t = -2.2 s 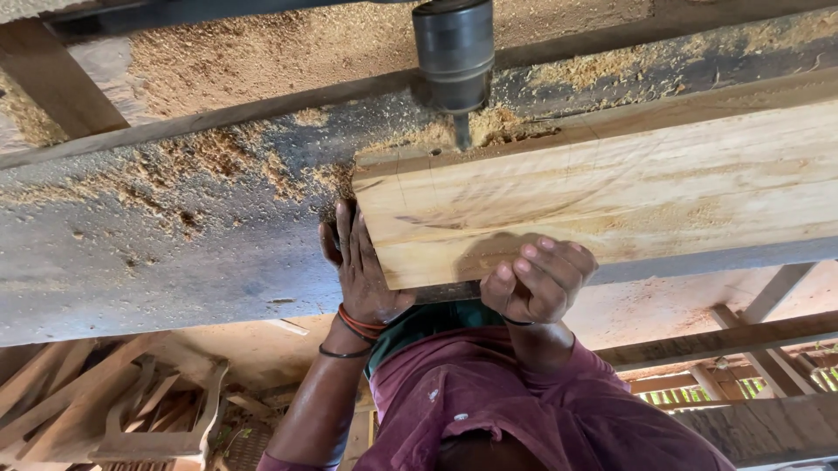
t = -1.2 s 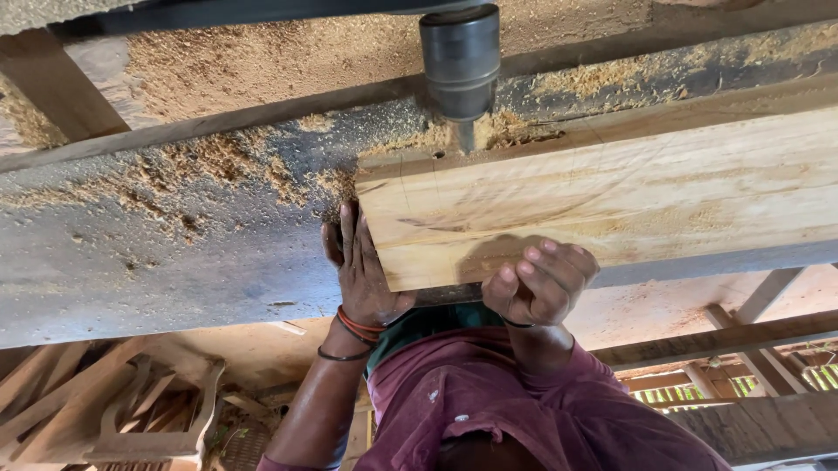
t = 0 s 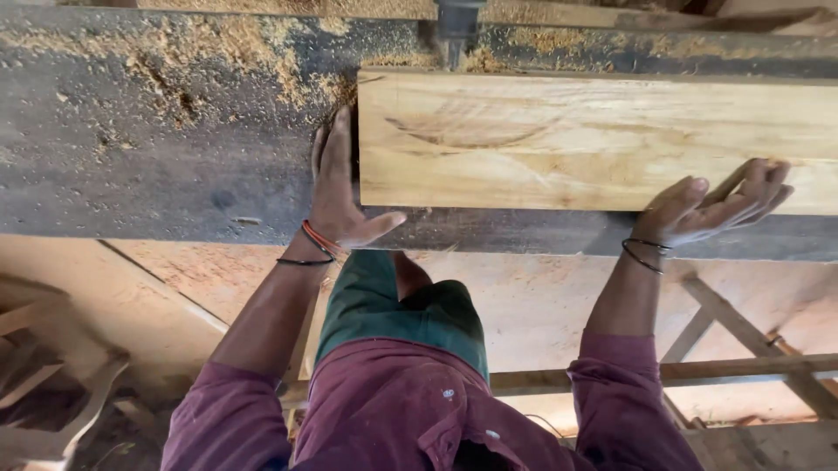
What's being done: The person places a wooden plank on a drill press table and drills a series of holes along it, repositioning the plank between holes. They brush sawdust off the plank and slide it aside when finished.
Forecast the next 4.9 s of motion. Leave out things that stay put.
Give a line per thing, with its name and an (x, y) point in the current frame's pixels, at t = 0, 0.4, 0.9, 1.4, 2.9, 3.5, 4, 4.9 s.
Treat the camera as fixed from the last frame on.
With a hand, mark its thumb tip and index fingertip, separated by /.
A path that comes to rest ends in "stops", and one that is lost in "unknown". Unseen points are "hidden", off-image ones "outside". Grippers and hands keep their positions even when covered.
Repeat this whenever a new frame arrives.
long pale wooden plank: (628, 143) (637, 140) (632, 138) (642, 126) (648, 106) stops
left hand: (400, 207)/(339, 120) (322, 181)/(326, 135) (319, 166)/(324, 143) (328, 155)/(334, 136) (336, 147)/(329, 138) stops
right hand: (707, 178)/(752, 156) (710, 182)/(781, 175) (763, 195)/(806, 170) (760, 167)/(824, 159) (766, 140)/(837, 129) (765, 140)/(834, 127) (768, 137)/(833, 125) (775, 137)/outside

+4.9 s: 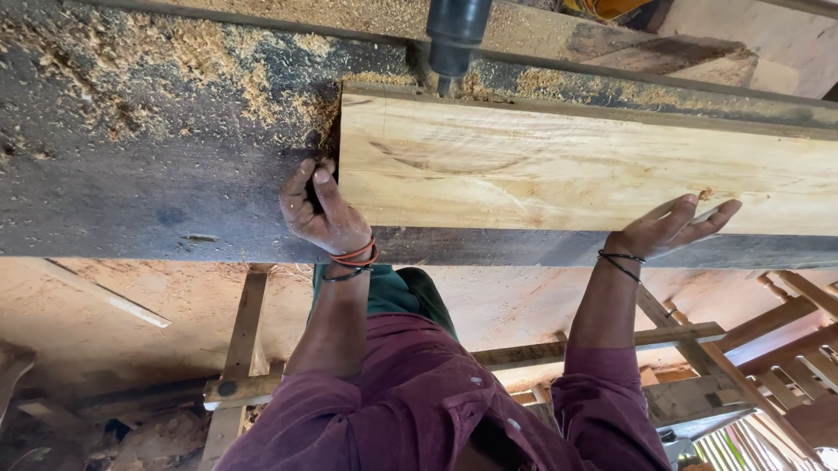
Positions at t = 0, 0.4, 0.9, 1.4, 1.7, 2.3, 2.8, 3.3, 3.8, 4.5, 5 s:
right hand: (694, 201)/(740, 199) (695, 202)/(738, 200) (693, 208)/(738, 209) (687, 207)/(731, 207) (684, 211)/(718, 205) (628, 232)/(668, 240) (632, 233)/(666, 232) stops

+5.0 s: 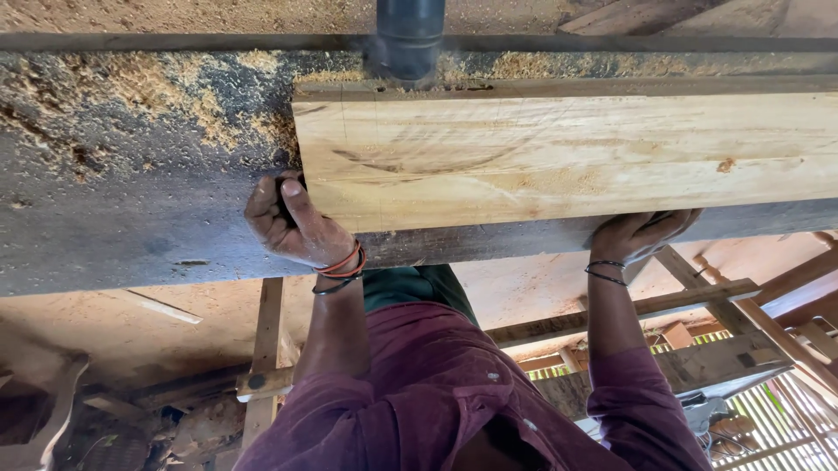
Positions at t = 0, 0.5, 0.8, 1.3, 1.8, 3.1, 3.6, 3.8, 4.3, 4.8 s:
long pale wooden plank: (613, 150) (612, 149) (612, 150) (611, 149) (613, 149) (624, 161) (628, 166) (631, 164) (634, 162) (618, 182)
left hand: (286, 187)/(269, 184) (287, 185)/(269, 182) (286, 186)/(269, 183) (284, 185)/(266, 183) (284, 184)/(267, 183) (280, 182)/(267, 178) (279, 180)/(266, 174) (277, 181)/(266, 174) (283, 180)/(269, 172) (296, 140)/(281, 108)
right hand: (654, 206)/(693, 198) (651, 206)/(692, 201) (651, 206)/(691, 200) (650, 207)/(689, 200) (651, 208)/(691, 202) (653, 214)/(694, 207) (652, 215)/(695, 208) (652, 215)/(695, 209) (656, 211)/(696, 204) (643, 218)/(673, 209)

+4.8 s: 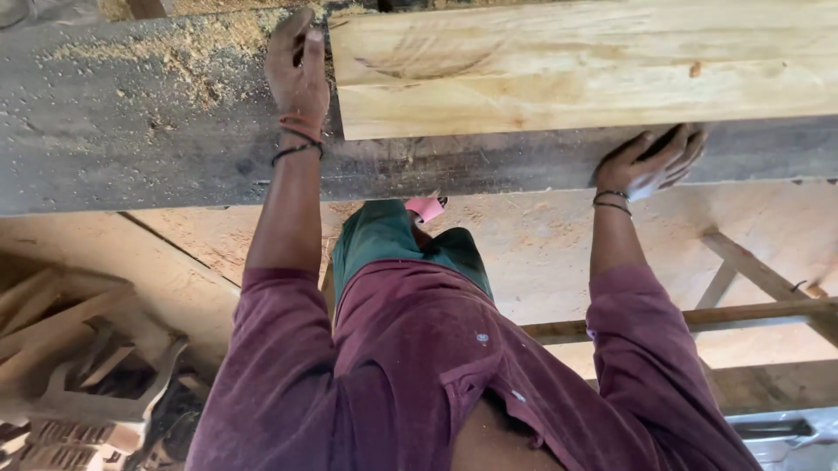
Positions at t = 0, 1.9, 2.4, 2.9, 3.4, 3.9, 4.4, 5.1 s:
long pale wooden plank: (602, 63) (540, 21) (583, 0) outside outside outside (566, 1) (567, 8)
left hand: (315, 31)/(307, 13) outside unknown

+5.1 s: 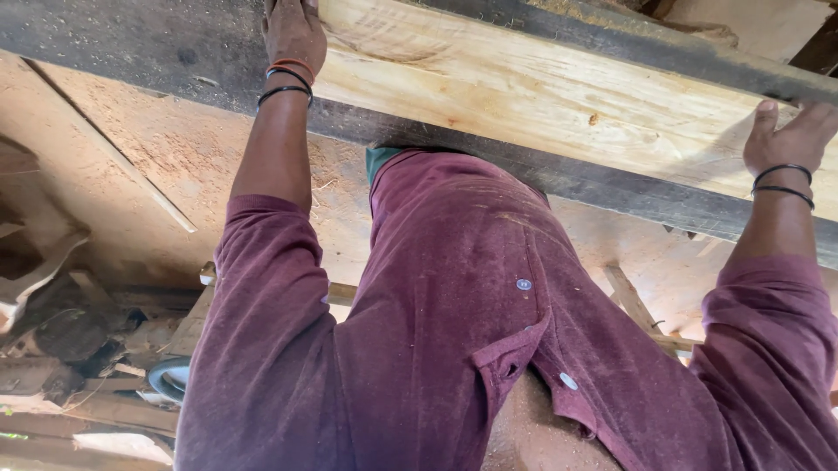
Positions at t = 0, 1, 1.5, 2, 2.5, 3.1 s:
long pale wooden plank: (550, 94) (547, 114) (540, 141) (540, 164) (539, 196) (544, 211)
left hand: outside (315, 43)/(304, 15) (317, 75)/(310, 53) (333, 117)/(321, 98) (432, 217)/(439, 192) (429, 188)/(437, 150)
right hand: (768, 115)/(800, 107) (765, 121)/(805, 111) (744, 143)/(775, 134) (684, 168)/(750, 157) (584, 210)/(678, 196) (591, 219)/(655, 218)

